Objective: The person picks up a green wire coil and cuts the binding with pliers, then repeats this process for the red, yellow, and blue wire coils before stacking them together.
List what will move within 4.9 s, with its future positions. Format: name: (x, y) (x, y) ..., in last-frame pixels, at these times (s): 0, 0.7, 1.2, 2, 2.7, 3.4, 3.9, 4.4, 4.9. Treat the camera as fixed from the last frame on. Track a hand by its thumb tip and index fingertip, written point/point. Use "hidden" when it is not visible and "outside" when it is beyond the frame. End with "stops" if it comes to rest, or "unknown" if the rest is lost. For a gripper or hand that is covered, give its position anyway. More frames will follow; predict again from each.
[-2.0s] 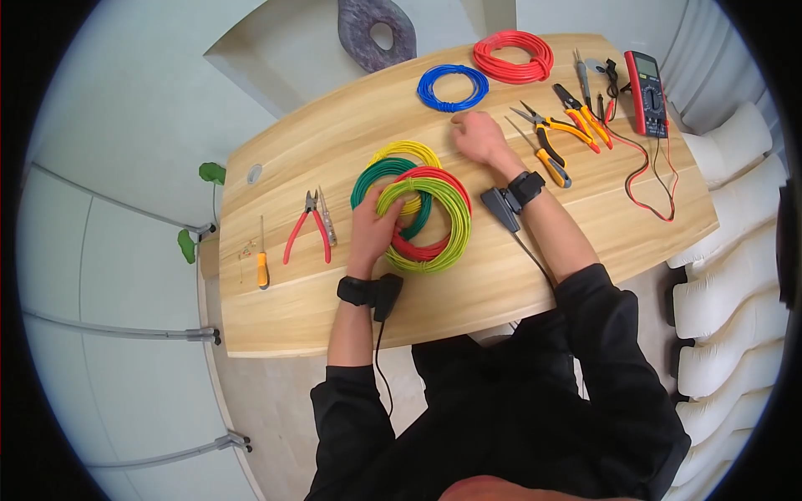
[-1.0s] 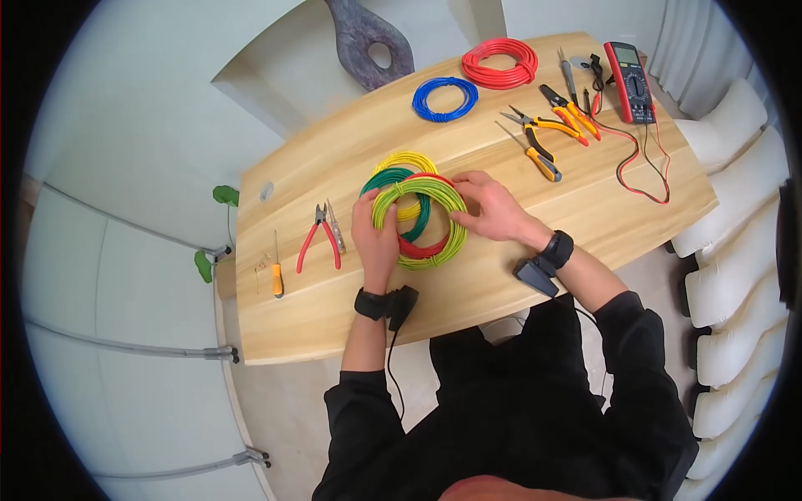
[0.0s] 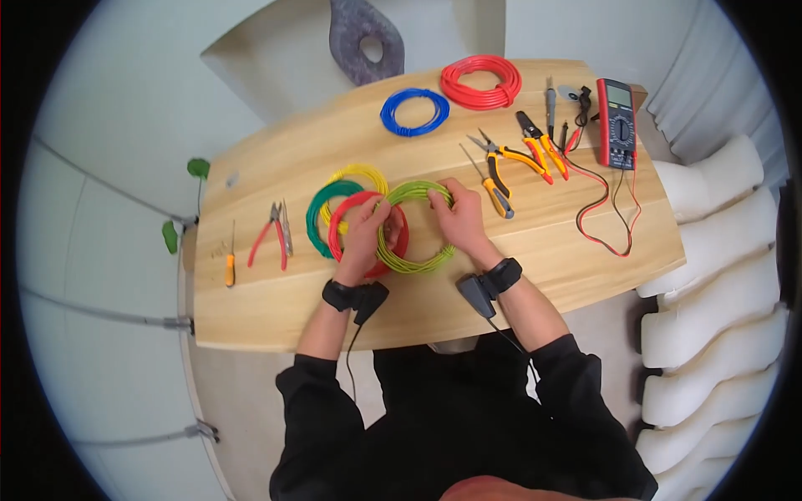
yellow-green wire coil: (416, 227) (403, 235) (396, 229) (402, 232) (432, 201) (437, 192) (424, 215) (414, 226) (413, 229)
small red wire coil: (368, 234) (368, 234) (368, 234) (368, 234) (368, 234) (360, 216) (353, 203) (350, 203) (346, 189)
left hand: (384, 200)/(396, 207) (365, 202)/(384, 218) (367, 211)/(382, 223) (365, 205)/(391, 228) (349, 200)/(363, 207) (390, 232)/(379, 231) (363, 209)/(363, 220) (349, 205)/(358, 215) (384, 220)/(365, 194)
right hand: (429, 193)/(433, 190) (430, 188)/(427, 208) (431, 186)/(422, 192) (418, 205)/(420, 191) (451, 179)/(450, 179) (462, 170)/(462, 169) (443, 188)/(440, 187) (431, 202)/(428, 201) (438, 225)/(422, 210)

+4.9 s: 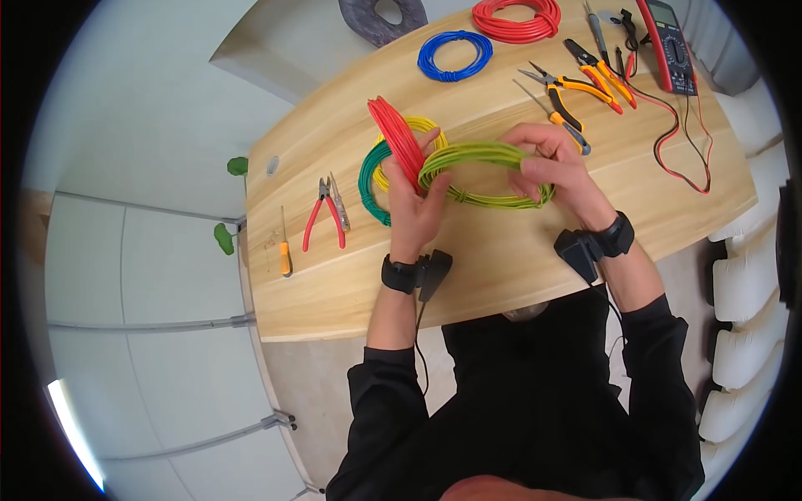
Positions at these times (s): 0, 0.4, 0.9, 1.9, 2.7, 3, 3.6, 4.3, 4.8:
yellow-green wire coil: (486, 175) (480, 184) (469, 191) (467, 197) (477, 200) (488, 174) (502, 155) (479, 176) (476, 175)
small red wire coil: (397, 144) (386, 140) (371, 146) (385, 148) (384, 160) (382, 164) (387, 176) (364, 206) (364, 206)
left hand: (448, 172)/(421, 144) (444, 168)/(415, 142) (444, 169)/(406, 131) (455, 173)/(401, 132) (422, 182)/(387, 137) (406, 166)/(383, 142) (420, 170)/(405, 160) (416, 159)/(451, 165) (424, 165)/(456, 170)
right hand: (518, 165)/(494, 150) (501, 195)/(473, 164) (488, 229)/(458, 174) (482, 231)/(449, 184) (508, 168)/(472, 151) (535, 129)/(492, 117) (557, 110)/(508, 97) (497, 142)/(486, 131) (496, 151)/(501, 129)

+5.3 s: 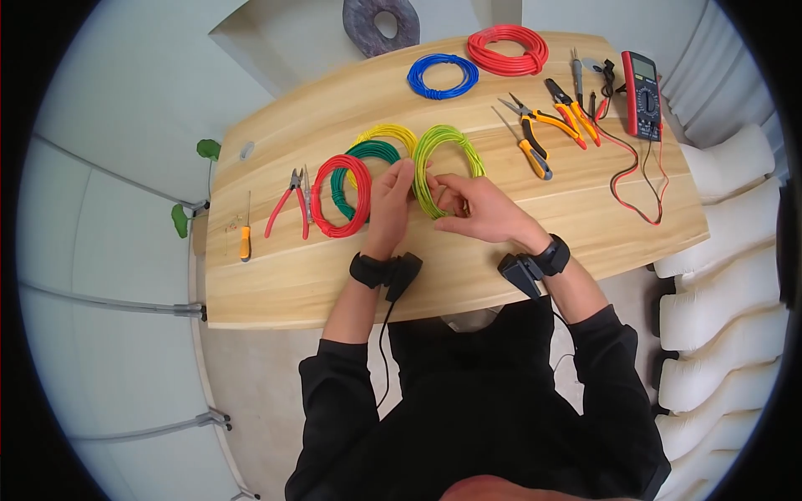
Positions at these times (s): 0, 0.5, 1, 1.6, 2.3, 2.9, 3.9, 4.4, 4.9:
yellow-green wire coil: (449, 173) (466, 155) (471, 133) (482, 133) (456, 148) (478, 133) (467, 141) (464, 140) (460, 139)
small red wire coil: (341, 195) (350, 185) (364, 153) (449, 141) (423, 147) (429, 145) (432, 151) stops
left hand: (407, 160)/(428, 164) (381, 189)/(357, 181) (371, 172)/(371, 173) (458, 161)/(456, 152) (436, 159)/(438, 159) (446, 167)/(443, 162) (403, 146)/(411, 139) (402, 162)/(391, 163) (406, 180)/(390, 182)
right hand: (440, 223)/(433, 192) (456, 193)/(458, 177) (470, 166)/(477, 159) (483, 169)/(491, 156) (469, 184)/(464, 172) (477, 163)/(473, 153) (458, 180)/(466, 149) (459, 174)/(470, 144) (462, 169)/(470, 145)

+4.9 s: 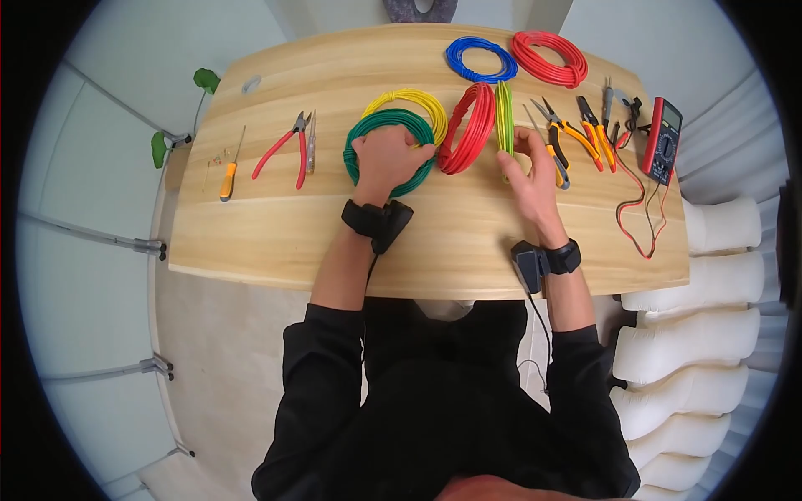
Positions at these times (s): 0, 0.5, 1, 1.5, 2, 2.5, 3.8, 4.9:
dark green wire coil: (390, 153) (370, 151) (366, 153) (357, 145) (350, 129) (357, 119) (374, 117) (379, 126)
yellow wire coil: (403, 125) (403, 125) (403, 125) (380, 121) (377, 109) (389, 111) (399, 115) (401, 118)
left hand: (430, 150)/(409, 149) (412, 138)/(392, 147) (411, 158)/(386, 142) (401, 145)/(378, 135) (394, 113)/(368, 115) (367, 96)/(368, 96) (387, 108)/(382, 110) (380, 113)/(377, 108)
right hand: (498, 155)/(509, 134) (500, 155)/(512, 133) (524, 144)/(534, 124) (533, 142)/(543, 124) (534, 143)/(542, 124) (513, 150)/(527, 124) (405, 161)/(413, 128) (396, 163)/(407, 148)

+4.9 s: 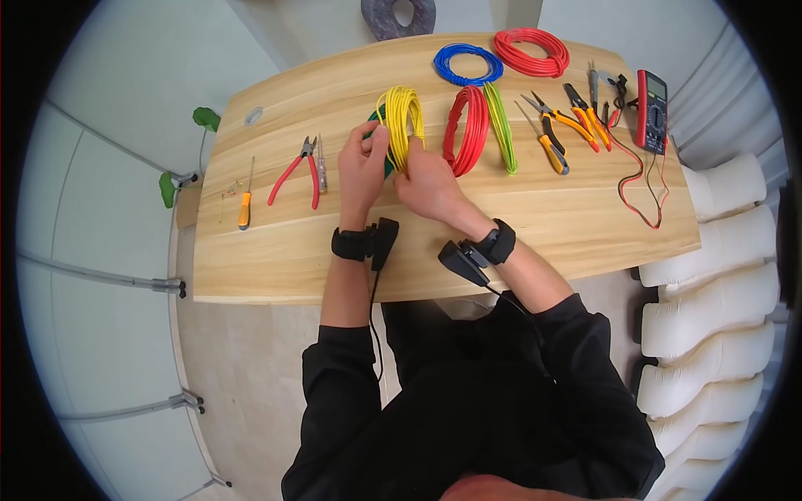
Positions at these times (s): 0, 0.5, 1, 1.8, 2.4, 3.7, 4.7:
yellow-green wire coil: (501, 128) (501, 128) (497, 120) (424, 145) (422, 43) (396, 70) (396, 70)
small red wire coil: (466, 132) (466, 132) (464, 131) (417, 148) (416, 143) (412, 140) (318, 89)
dark green wire coil: (382, 140) (361, 134) (385, 150) (405, 154) (398, 153) stops
yellow wire coil: (401, 130) (382, 147) (393, 153) (409, 165) (413, 161) (416, 160) (421, 163)
left hand: (382, 128)/(378, 124) (380, 140)/(374, 137) (365, 138)/(365, 143) (364, 128)/(389, 128) (371, 133)/(384, 133) (370, 132)/(383, 129) (374, 132)/(384, 136)
right hand: (403, 173)/(412, 157) (418, 177)/(420, 145) (469, 136)/(480, 118) (401, 180)/(409, 156) (408, 64)/(417, 58) (429, 173)/(429, 155) (321, 92)/(327, 84)

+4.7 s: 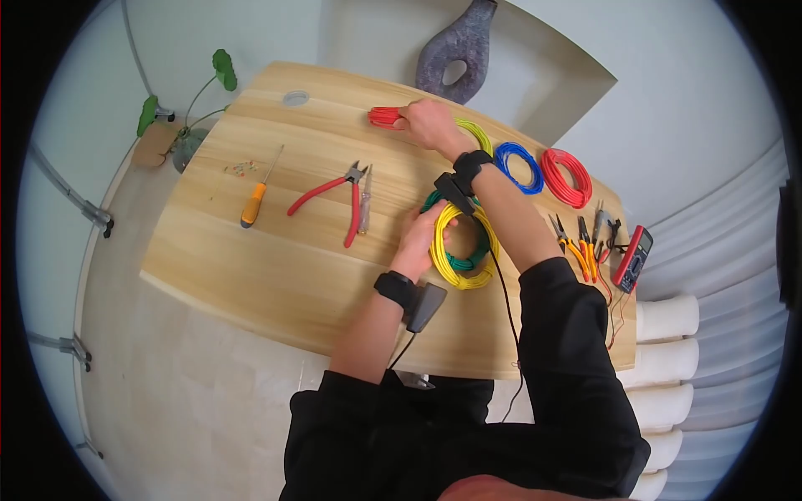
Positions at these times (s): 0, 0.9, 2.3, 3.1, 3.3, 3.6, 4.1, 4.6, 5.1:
dark green wire coil: (454, 232) (457, 230) (457, 228) (459, 224) (464, 223) (466, 226) (464, 227) (463, 216) (308, 77)
yellow wire coil: (464, 245) (462, 242) (327, 101) stops
left hand: (443, 200)/(448, 208) (441, 199)/(450, 209) (442, 202)/(448, 207) (443, 196)/(450, 206) (434, 191)/(445, 205) (436, 194)/(450, 213) (445, 204)/(450, 217) (456, 188)/(451, 196) (306, 84)/(298, 74)
right hand: (400, 125)/(407, 120) (471, 261)/(471, 234) (335, 112)/(334, 108) (470, 212)/(467, 198) (504, 248)/(502, 238) (511, 253)/(504, 253) (509, 261)/(506, 262) stops

